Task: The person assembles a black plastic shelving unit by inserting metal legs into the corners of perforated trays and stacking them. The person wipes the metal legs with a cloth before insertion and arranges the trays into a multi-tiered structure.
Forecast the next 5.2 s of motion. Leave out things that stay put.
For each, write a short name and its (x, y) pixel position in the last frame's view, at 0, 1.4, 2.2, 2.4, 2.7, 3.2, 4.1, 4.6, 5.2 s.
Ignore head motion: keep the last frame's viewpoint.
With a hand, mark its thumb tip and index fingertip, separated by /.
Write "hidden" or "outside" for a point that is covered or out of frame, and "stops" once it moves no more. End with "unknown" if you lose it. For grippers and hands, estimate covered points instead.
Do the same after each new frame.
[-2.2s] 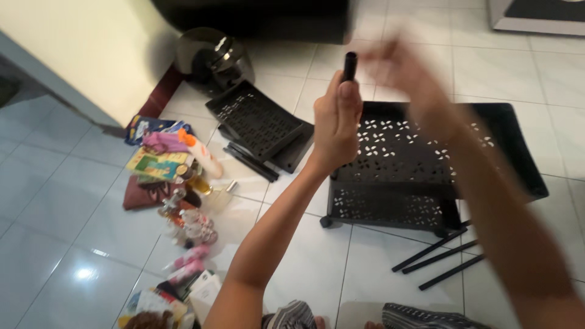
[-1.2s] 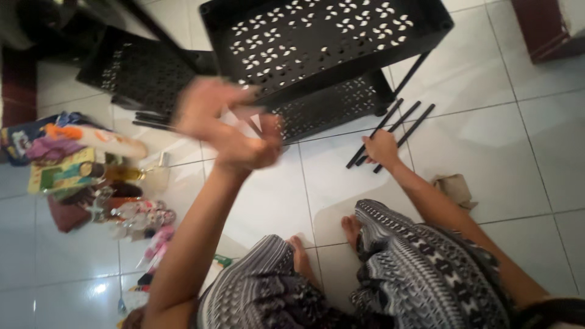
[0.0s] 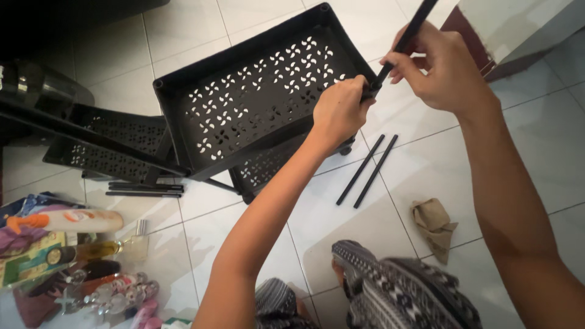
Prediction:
black wheeled shelving unit: (265, 110) (272, 93) (247, 100) (235, 98) (245, 100) (238, 74) (247, 116) (259, 111) (275, 108)
black metal rod: (96, 139) (96, 139) (197, 75) (189, 79) (208, 84) (264, 44) outside stops
black metal rod: (404, 41) (414, 7) (288, 68) stops
black metal rod: (360, 170) (360, 170) (360, 170) (360, 170) (360, 170) (360, 170) (360, 170) (381, 157) (432, 83)
left hand: (372, 100)/(364, 92) (352, 141)/(355, 122) (249, 157)/(219, 151) (251, 160)/(220, 158) (250, 158)/(230, 148) (292, 141)/(273, 126) (309, 186)/(322, 171) (375, 126)/(370, 105) (375, 151)/(388, 102)
right hand: (394, 53)/(397, 42) (409, 9)/(414, 30) (152, 111)/(185, 117) (151, 123)/(181, 124) (146, 106)/(167, 123) (225, 62)/(246, 76) (365, 174)/(369, 185) (377, 157)/(369, 165) (426, 46)/(436, 91)

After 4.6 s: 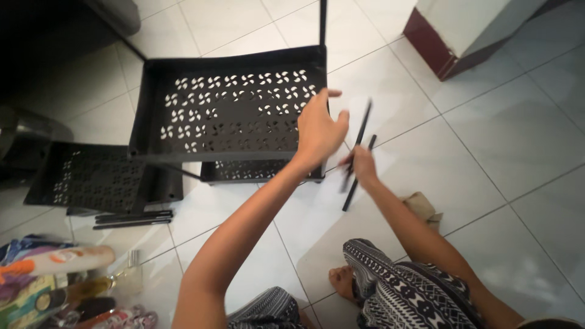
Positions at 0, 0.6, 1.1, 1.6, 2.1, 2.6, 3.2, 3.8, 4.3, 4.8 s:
black wheeled shelving unit: (233, 114) (247, 108) (243, 96) (249, 113) (252, 136) (263, 136) (255, 135) (245, 134) (211, 162) (188, 138)
black metal rod: (357, 146) (370, 47) (376, 52) (392, 16) (350, 80) stops
black metal rod: (358, 175) (358, 175) (358, 175) (358, 175) (361, 170) (284, 212) (157, 188) (210, 182) (160, 178) (124, 186)
black perforated plastic tray: (90, 178) (90, 178) (90, 178) (90, 178) (90, 178) (90, 178) (90, 178) (90, 178) (90, 178) (77, 186)
left hand: (343, 112)/(336, 94) (348, 135)/(351, 88) (350, 134)/(348, 114) (337, 123)/(342, 75) (254, 206)/(251, 179) (264, 200)/(244, 205) (257, 202)/(219, 179) (218, 173)/(233, 141) (161, 198)/(143, 185) (133, 212)/(119, 208)
right hand: (354, 147)/(348, 157) (372, 29)/(389, 68) (349, 86)/(372, 105) (374, 64)/(375, 78) (354, 172)/(366, 173) (332, 162)/(323, 157) (188, 154)/(223, 175) (262, 199)/(259, 189) (203, 196)/(209, 200) (199, 228)/(182, 185)

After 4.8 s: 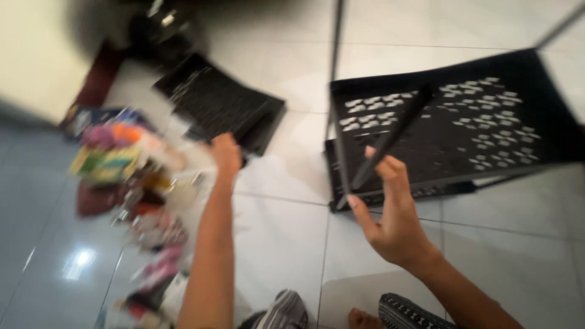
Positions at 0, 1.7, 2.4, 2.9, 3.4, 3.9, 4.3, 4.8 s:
black wheeled shelving unit: (443, 128) (458, 176) stops
black metal rod: (391, 139) hidden (350, 169) (350, 169) (350, 169) (350, 169) (350, 169) (357, 164)
black perforated plastic tray: (210, 99) outside (513, 6) (477, 8) (481, 23) (473, 24) (484, 36) (481, 37)
left hand: (235, 143)/(227, 134) outside outside outside outside outside (299, 31)/(309, 31) (347, 77)/(355, 122)
right hand: (351, 199)/(367, 157) outside (564, 124)/outside (531, 97)/outside (531, 110)/outside (561, 97)/outside (553, 107)/outside (516, 91)/(532, 71)

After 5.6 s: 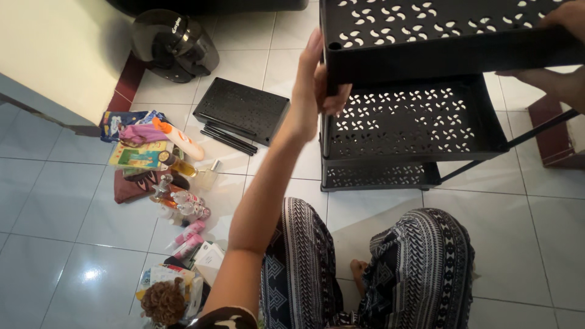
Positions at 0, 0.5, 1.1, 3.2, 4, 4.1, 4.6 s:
black wheeled shelving unit: (409, 128) (409, 128) (409, 128) (395, 82) (377, 102) (376, 110) outside
black metal rod: (556, 24) (556, 24) (556, 24) (556, 24) (506, 29) (502, 32) hidden
black metal rod: (325, 119) (327, 115) (340, 115) (292, 31) hidden hidden hidden
black perforated plastic tray: (448, 29) (447, 29) (452, 31) outside outside outside outside
left hand: (315, 49)/(329, 96) (323, 32)/(324, 86) (336, 34)/(333, 87) outside outside outside outside
right hand: (496, 74)/(510, 63) (504, 69)/(510, 62) (503, 67)/(508, 61) outside (486, 18)/outside (492, 27)/outside outside/(474, 25)

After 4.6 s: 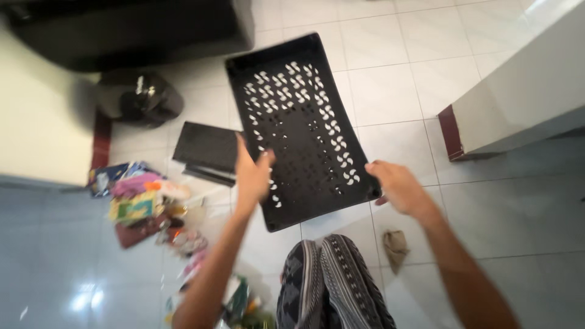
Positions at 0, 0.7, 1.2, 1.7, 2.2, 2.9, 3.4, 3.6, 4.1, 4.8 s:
black wheeled shelving unit: (306, 146) (313, 86) (370, 144) (402, 81) (412, 39) (362, 27) (352, 43) (376, 53) (435, 34) (392, 58)
black perforated plastic tray: (302, 133) (307, 44) (375, 129) (417, 43) outside outside (380, 24) (399, 33) (455, 20) outside
left hand: (267, 154)/(241, 137) (284, 154)/(285, 153) (285, 188)/(296, 196) (237, 162)/(274, 159) (206, 149)/(256, 152) (262, 132)/(258, 155) (259, 128)/(257, 155) (262, 128)/(265, 162) (336, 221)/(312, 185) (388, 41)/(382, 53)
right hand: (369, 164)/(367, 174) (412, 97)/(424, 132) (452, 66)/(490, 41) (189, 50)/outside (157, 119)/(156, 58) (229, 27)/(259, 54) (232, 39)/(251, 59) (232, 0)/outside (402, 141)/(420, 103) outside

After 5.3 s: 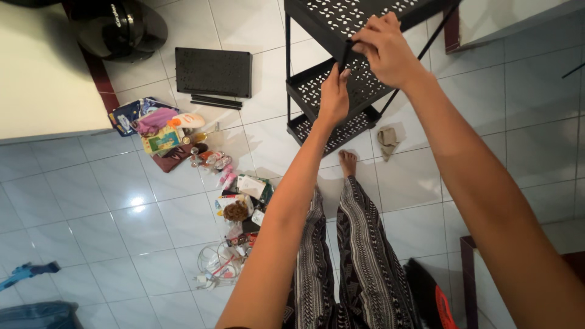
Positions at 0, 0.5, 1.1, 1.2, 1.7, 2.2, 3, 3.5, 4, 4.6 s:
black wheeled shelving unit: (338, 101) (375, 69) (373, 61) (379, 62) (369, 66) (375, 72) (372, 57) (372, 57) (380, 57) (382, 63)
black perforated plastic tray: (361, 20) (382, 62) (378, 56) (381, 57) (379, 60) (384, 71) (375, 54) (375, 54) (382, 55) (383, 68)
left hand: (346, 70)/(346, 66) (317, 130)/(319, 120) (284, 131)/(288, 127) (280, 128)/(286, 124) (293, 86)/(279, 77) (292, 93)/(288, 91) (251, 88)/(246, 81) (301, 82)/(280, 79) (311, 62)/(310, 77) (310, 41)/(294, 43)
right hand: (361, 48)/(356, 43) (326, 132)/(325, 126) (267, 113)/(262, 84) (268, 115)/(264, 86) (232, 15)/outside (235, 20)/outside (267, 100)/(268, 70) (365, 64)/(387, 35) (483, 48)/(464, 72) (480, 26)/(474, 33)

